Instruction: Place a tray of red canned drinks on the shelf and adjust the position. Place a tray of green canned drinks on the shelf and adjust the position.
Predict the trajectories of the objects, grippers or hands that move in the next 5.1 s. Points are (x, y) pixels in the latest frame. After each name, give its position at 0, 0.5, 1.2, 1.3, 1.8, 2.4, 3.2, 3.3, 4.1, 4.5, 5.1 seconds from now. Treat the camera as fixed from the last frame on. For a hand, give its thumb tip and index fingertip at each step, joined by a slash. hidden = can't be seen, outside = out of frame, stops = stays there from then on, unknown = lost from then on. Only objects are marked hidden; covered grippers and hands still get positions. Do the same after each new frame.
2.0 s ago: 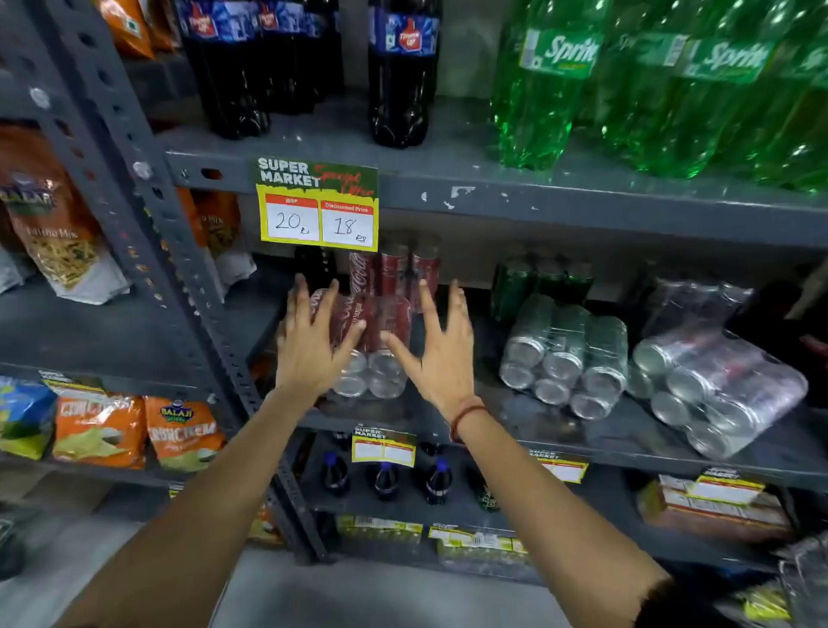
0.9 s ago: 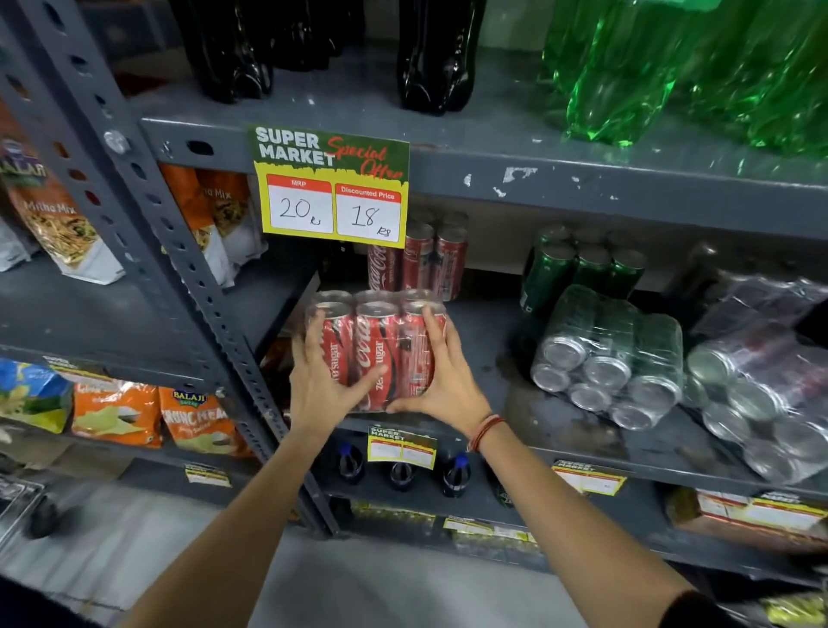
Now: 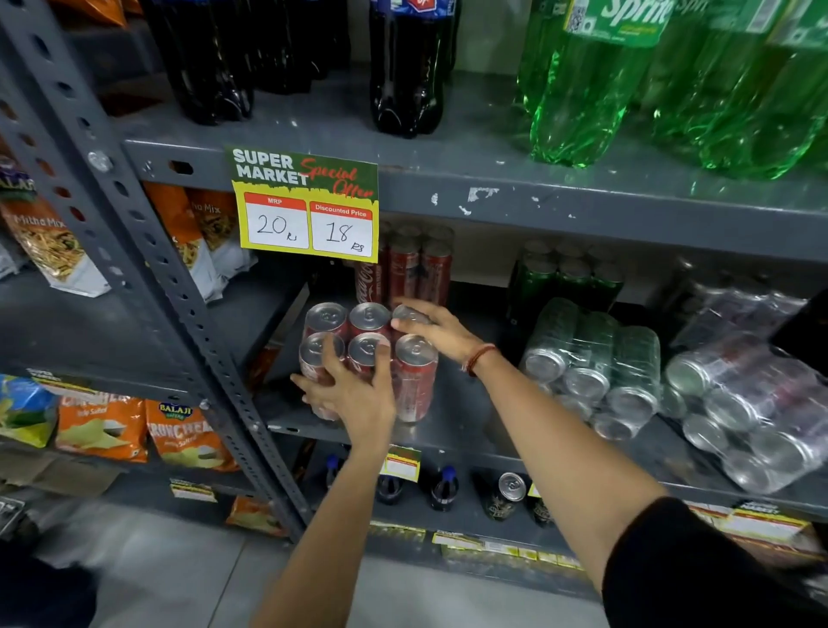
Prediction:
six-pack of red cans: (370, 357) (391, 355) (387, 345) (389, 343) (387, 339) (337, 342) stops
six-pack of green cans: (593, 368) (593, 368) (593, 368) (593, 368) (593, 368) (593, 368) (598, 364) (597, 379) (585, 384) (581, 377) (597, 381)
left hand: (388, 341)/(333, 333) (401, 326)/(397, 294) (394, 389)/(358, 321) (370, 385)/(361, 310) (347, 372)/(356, 297) (548, 334)/(519, 284) (589, 368)/(550, 307) (585, 396)/(545, 325) (602, 379)/(537, 340) (574, 353)/(547, 317) (627, 396)/(561, 358)
right hand: (389, 325)/(392, 303) (376, 380)/(415, 334) (398, 330)/(415, 297) (400, 338)/(424, 303) (396, 360)/(415, 316) (587, 343)/(647, 308) (590, 399)/(637, 320) (587, 428)/(647, 341) (612, 357)/(618, 314) (599, 376)/(624, 338) (597, 321)/(606, 292)

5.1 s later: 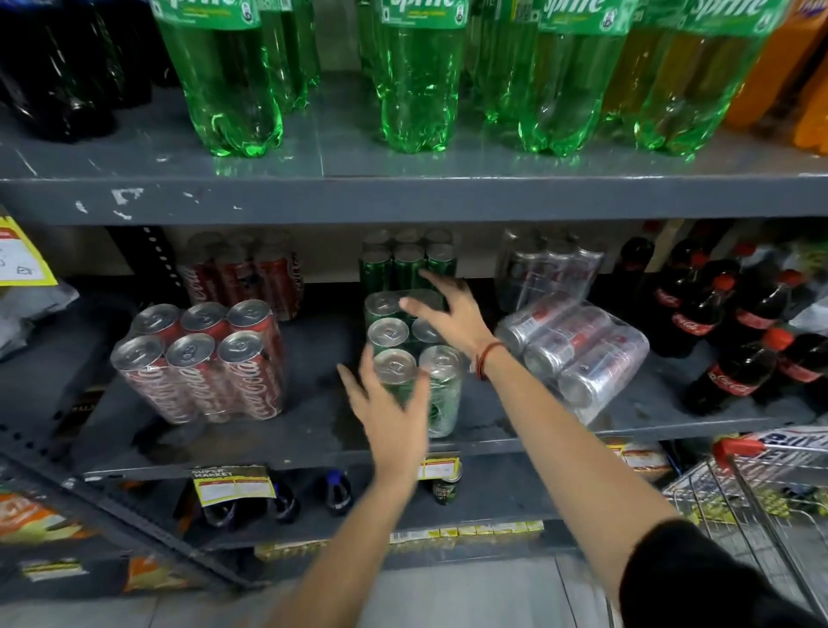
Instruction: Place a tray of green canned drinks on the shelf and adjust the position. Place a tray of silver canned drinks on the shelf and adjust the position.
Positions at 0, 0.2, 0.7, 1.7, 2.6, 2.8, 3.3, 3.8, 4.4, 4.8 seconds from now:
six-pack of silver cans: (573, 352) (573, 352) (573, 352) (556, 357) (576, 351) (578, 348) (594, 347) (588, 351) (597, 346) (583, 351)
left hand: (427, 369)/(372, 345) (495, 382)/(399, 351) (409, 380)/(383, 307) (590, 308)/(562, 275) (592, 353)/(547, 294) (592, 385)/(550, 324) (619, 337)/(559, 295) (597, 315)/(569, 286) (646, 345)/(568, 315) (669, 378)/(580, 328)
right hand: (400, 302)/(418, 273) (389, 326)/(389, 299) (420, 327)/(455, 300) (580, 354)/(643, 331) (597, 386)/(655, 301) (590, 401)/(657, 329) (633, 327)/(647, 277) (608, 340)/(634, 304) (609, 286)/(610, 264) (568, 317)/(563, 280)

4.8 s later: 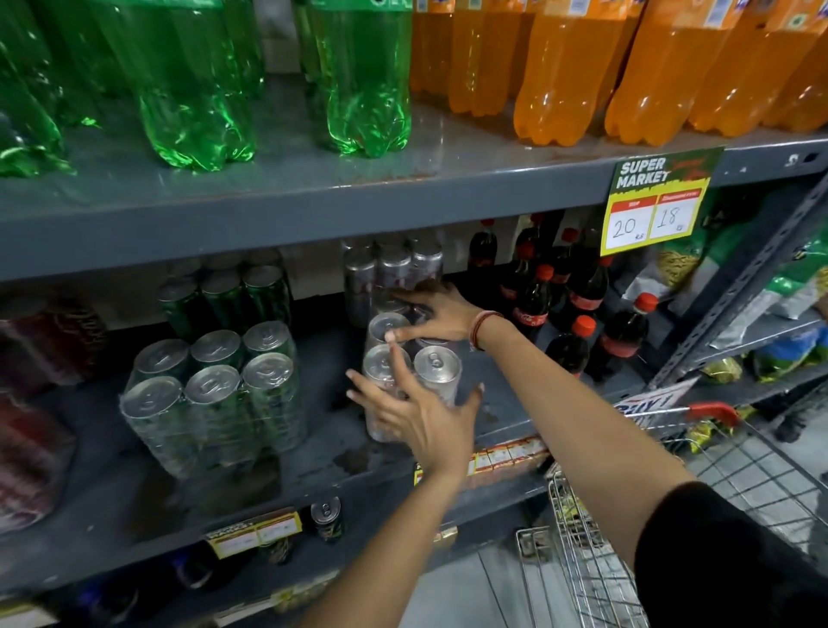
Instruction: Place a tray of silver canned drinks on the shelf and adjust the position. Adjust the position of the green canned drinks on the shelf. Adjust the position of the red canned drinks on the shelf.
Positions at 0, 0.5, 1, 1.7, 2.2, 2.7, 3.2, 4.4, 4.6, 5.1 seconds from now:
six-pack of red cans: (30, 462) (30, 462) (30, 462) (30, 462) (30, 462) (30, 462) (30, 462) (30, 462) (22, 437) (41, 435)
six-pack of green cans: (216, 398) (216, 398) (216, 398) (216, 398) (216, 398) (227, 397) (227, 426) (244, 430) stops
six-pack of silver cans: (413, 366) (421, 347) (427, 363) (435, 385) (443, 381) stops
left hand: (488, 385)/(397, 345) (412, 381)/(391, 308) (418, 400)/(393, 322) (421, 423)/(402, 337) (372, 401)/(333, 310) (206, 436)/(166, 343) (200, 485)/(161, 380) outside outside outside
right hand: (387, 334)/(391, 291) (418, 316)/(458, 295) (421, 339)/(454, 317) (432, 357)/(465, 317) (421, 331)/(471, 282) (233, 437)/(245, 336) (244, 465)/(244, 364) outside outside outside

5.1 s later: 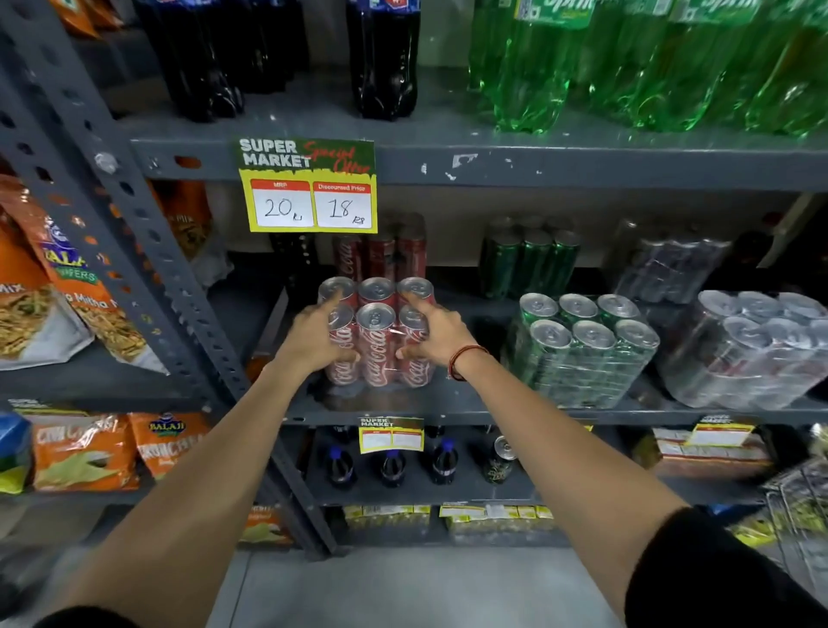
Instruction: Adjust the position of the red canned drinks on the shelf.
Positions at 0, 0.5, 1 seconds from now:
six-pack of red cans: (376, 329) (375, 346) (377, 345)
left hand: (359, 359)/(339, 289) (359, 383)/(336, 307) (358, 364)/(339, 308)
right hand: (396, 355)/(405, 289) (396, 379)/(408, 314) (408, 352)/(418, 303)

